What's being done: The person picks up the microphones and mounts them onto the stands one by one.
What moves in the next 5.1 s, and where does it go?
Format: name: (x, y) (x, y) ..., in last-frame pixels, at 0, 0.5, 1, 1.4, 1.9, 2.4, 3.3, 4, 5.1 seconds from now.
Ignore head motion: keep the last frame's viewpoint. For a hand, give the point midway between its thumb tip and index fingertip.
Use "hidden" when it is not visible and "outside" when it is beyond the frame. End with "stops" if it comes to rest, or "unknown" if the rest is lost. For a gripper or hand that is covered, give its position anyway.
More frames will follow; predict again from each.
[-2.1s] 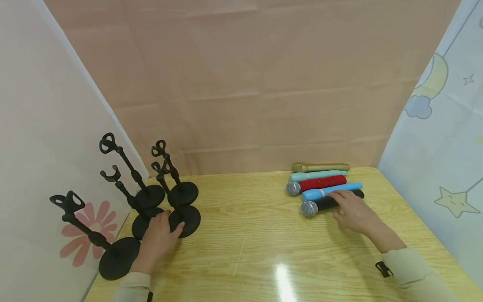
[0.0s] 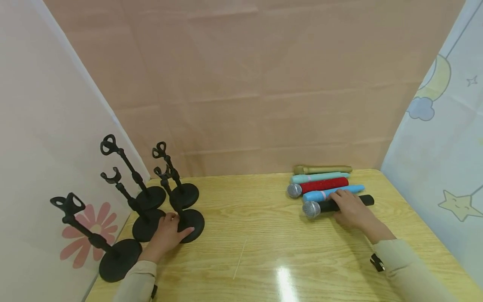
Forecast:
black microphone stand: (176, 205) (181, 207) (189, 209) (196, 211) (208, 214) (219, 218) (237, 222) (245, 225) (256, 226)
black microphone with silver head: (334, 206) (330, 195) (323, 193) (319, 191) (316, 187) (310, 184) (297, 176) (280, 171) (258, 169)
left hand: (187, 226) (193, 227) (199, 232) (206, 235) (218, 238) (227, 242) (244, 246) (252, 249) (261, 249)
right hand: (339, 208) (335, 200) (330, 200) (321, 196) (317, 191) (307, 185) (290, 181) (272, 174) (248, 168)

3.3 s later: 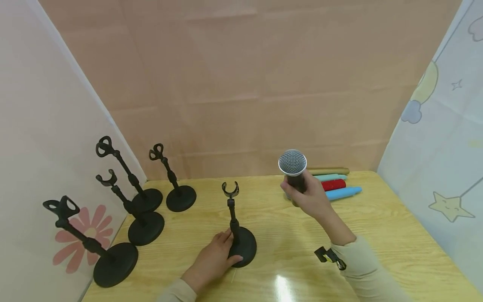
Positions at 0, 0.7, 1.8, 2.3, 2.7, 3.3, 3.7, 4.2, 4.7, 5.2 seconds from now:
black microphone stand: (235, 225) (243, 227) (254, 229) stops
black microphone with silver head: (297, 180) (279, 174) (257, 172) (258, 178) (260, 177) (259, 185) stops
left hand: (242, 249) (249, 252) (259, 252) (262, 251) (262, 251) (262, 251) (263, 251) (263, 250) stops
right hand: (289, 183) (270, 177) (247, 171) (248, 173) (249, 175) (249, 180) (247, 186) (248, 184) (255, 183) (275, 200)

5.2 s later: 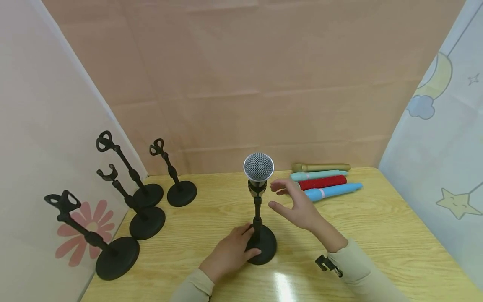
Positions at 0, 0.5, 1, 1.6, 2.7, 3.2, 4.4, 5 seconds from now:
left hand: (261, 243) (259, 227) (264, 224) stops
right hand: (274, 196) (267, 222) (261, 239) (262, 243) (265, 249) (264, 246) stops

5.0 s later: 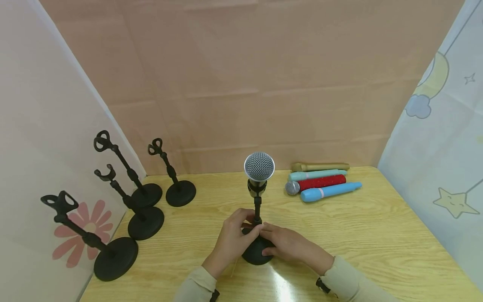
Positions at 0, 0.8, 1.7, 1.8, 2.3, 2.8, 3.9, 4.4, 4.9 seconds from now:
black microphone with silver head: (258, 180) (258, 180) (258, 181) (258, 185) (258, 191) (258, 196) stops
left hand: (266, 224) (255, 199) (269, 183) (269, 185) (269, 191) (268, 195) (257, 218) (263, 225) (264, 226)

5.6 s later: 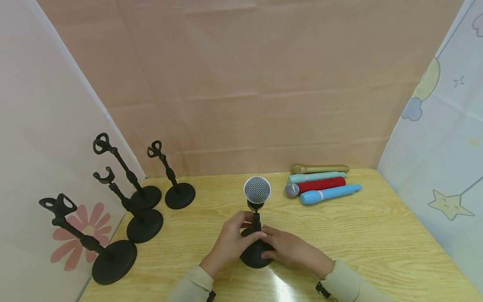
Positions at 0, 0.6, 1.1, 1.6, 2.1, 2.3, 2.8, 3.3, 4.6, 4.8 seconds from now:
black microphone stand: (257, 226) (256, 225) (256, 225) (255, 217) (256, 202) (255, 197) (255, 187) (253, 178) (253, 169) (252, 170)
black microphone with silver head: (257, 201) (257, 201) (257, 201) (256, 193) (256, 177) (256, 172) (255, 162) (254, 153) (253, 144) (253, 144)
left hand: (265, 228) (265, 228) (257, 248) (258, 243) (258, 227) (258, 221) (257, 211) (256, 201) (256, 191) (255, 190)
right hand: (262, 248) (263, 248) (263, 252) (264, 243) (263, 227) (263, 221) (261, 210) (259, 201) (259, 191) (259, 190)

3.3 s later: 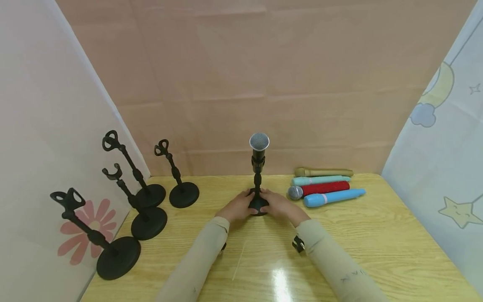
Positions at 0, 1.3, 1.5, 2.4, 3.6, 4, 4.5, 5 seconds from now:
left hand: (260, 202) (259, 192) (259, 191) (203, 198) (183, 198) stops
right hand: (263, 203) (262, 192) (263, 191) (314, 191) (339, 200) stops

